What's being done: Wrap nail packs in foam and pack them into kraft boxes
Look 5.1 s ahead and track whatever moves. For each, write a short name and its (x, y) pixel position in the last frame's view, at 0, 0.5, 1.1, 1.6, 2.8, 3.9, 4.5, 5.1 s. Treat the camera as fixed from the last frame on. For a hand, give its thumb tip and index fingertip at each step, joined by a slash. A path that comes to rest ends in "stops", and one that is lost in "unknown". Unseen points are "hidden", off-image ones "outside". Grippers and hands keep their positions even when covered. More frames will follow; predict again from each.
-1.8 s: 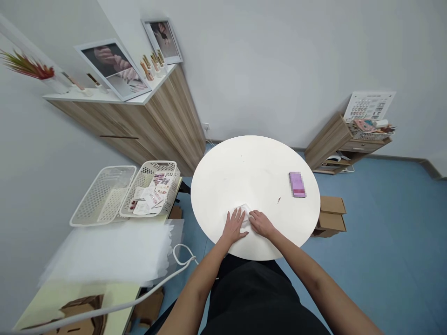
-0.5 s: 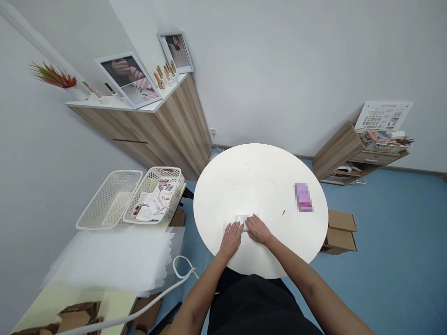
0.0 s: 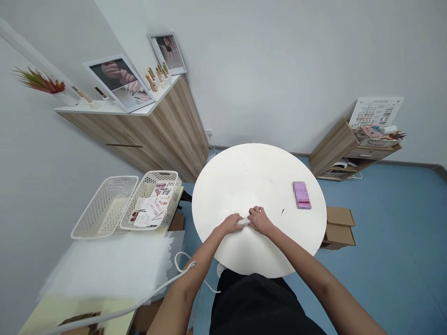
white foam-wrapped nail pack: (244, 221) (248, 217) (248, 218) (243, 213) (242, 216) (242, 207) (241, 203) (244, 201)
left hand: (242, 226)/(243, 226) (244, 220)/(244, 213) (245, 223)/(247, 213) (244, 223)/(247, 215) (237, 219)/(237, 220) (243, 213)/(244, 210) (240, 209)/(240, 200) (232, 222)/(233, 212)
right hand: (250, 222)/(249, 222) (245, 216)/(248, 213) (257, 219)/(260, 217) (250, 221)/(248, 222) (249, 224)/(243, 215) (243, 213)/(242, 211) (246, 204)/(250, 202) (242, 201)/(241, 197)

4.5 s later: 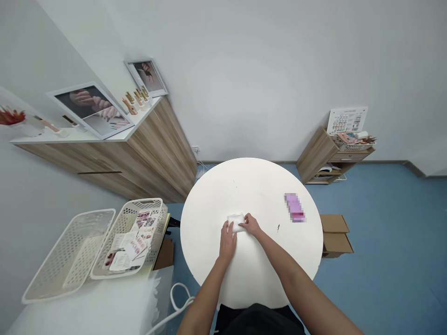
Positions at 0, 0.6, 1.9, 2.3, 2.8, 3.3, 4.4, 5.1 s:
kraft mailer box: hidden outside outside hidden outside (267, 325) (267, 271) (262, 269)
left hand: (235, 232)/(234, 221) (227, 248)/(228, 237) outside outside outside (250, 295)/(259, 278) (264, 286)/(268, 284) (266, 284)/(269, 279)
right hand: (240, 224)/(244, 221) (236, 223)/(235, 219) outside outside outside (275, 270)/(259, 260) (273, 270)/(271, 272) (271, 243)/(271, 243)

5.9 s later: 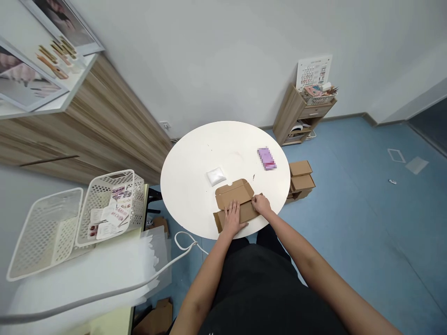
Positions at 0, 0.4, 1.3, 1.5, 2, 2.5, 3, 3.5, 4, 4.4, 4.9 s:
left hand: (245, 222)/(240, 201) (246, 223)/(240, 202) (242, 222)/(240, 202) (242, 222)/(240, 200) (243, 223)/(239, 198) (245, 222)/(245, 197) (221, 216)/(222, 215) (238, 211)/(233, 214) (238, 210)/(228, 201) (234, 213)/(227, 202) (236, 211)/(230, 204)
right hand: (254, 200)/(253, 203) (258, 208)/(263, 209) (263, 199)/(259, 207) (256, 203)/(255, 210) (251, 204)/(254, 206) (250, 219)/(244, 197) stops

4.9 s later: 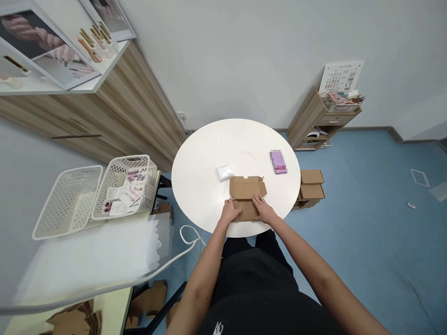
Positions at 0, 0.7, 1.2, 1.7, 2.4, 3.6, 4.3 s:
white foam-wrapped nail pack: (226, 172) (226, 172) (226, 172) (226, 172) (218, 170) (245, 202) (251, 205)
left hand: (240, 210)/(235, 202) (233, 207)/(234, 200) (249, 216)/(239, 197) (242, 217)/(240, 195) (243, 217)/(237, 194) (242, 213)/(235, 193) (242, 213)/(236, 194)

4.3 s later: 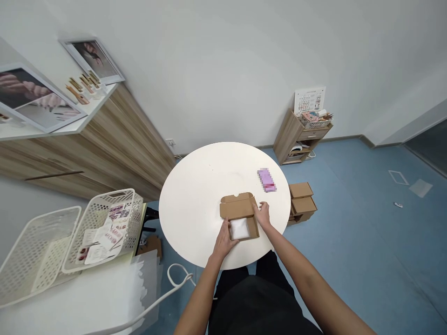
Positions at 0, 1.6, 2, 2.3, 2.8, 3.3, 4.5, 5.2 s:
kraft mailer box: (240, 218) (242, 226) (245, 229) (246, 230) (247, 231) (246, 236) (235, 220) (234, 219)
left hand: (238, 239)/(229, 219) (233, 227)/(227, 216) (229, 235)/(227, 222) (229, 236)/(228, 227) (227, 233)/(231, 230) (236, 246)/(229, 234) (219, 217)/(219, 222) (221, 220)/(220, 214)
right hand: (254, 205)/(257, 203) (252, 216)/(249, 210) (257, 225)/(258, 211) (261, 229)/(261, 217) (263, 235)/(258, 219) (260, 247)/(255, 226) (249, 213)/(245, 215) (248, 215)/(246, 211)

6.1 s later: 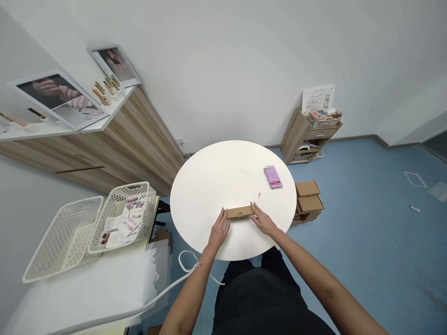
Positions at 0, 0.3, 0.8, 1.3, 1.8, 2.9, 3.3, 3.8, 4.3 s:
kraft mailer box: (240, 212) (243, 215) (295, 197) (331, 194) (317, 194) (325, 204) hidden hidden hidden
left hand: (230, 222)/(228, 210) (228, 214)/(227, 212) (277, 204)/(271, 200) (316, 204)/(313, 198) (308, 205)/(306, 200) (254, 233)/(255, 229) (170, 325)/(172, 319) (107, 317)/(101, 304) (88, 278)/(87, 262)
right hand: (252, 216)/(250, 202) (251, 218)/(251, 211) (306, 203)/(306, 200) (336, 204)/(336, 199) (324, 201)/(322, 197) (278, 201)/(274, 195) (198, 251)/(194, 245) (109, 255)/(104, 251) (100, 246)/(97, 237)

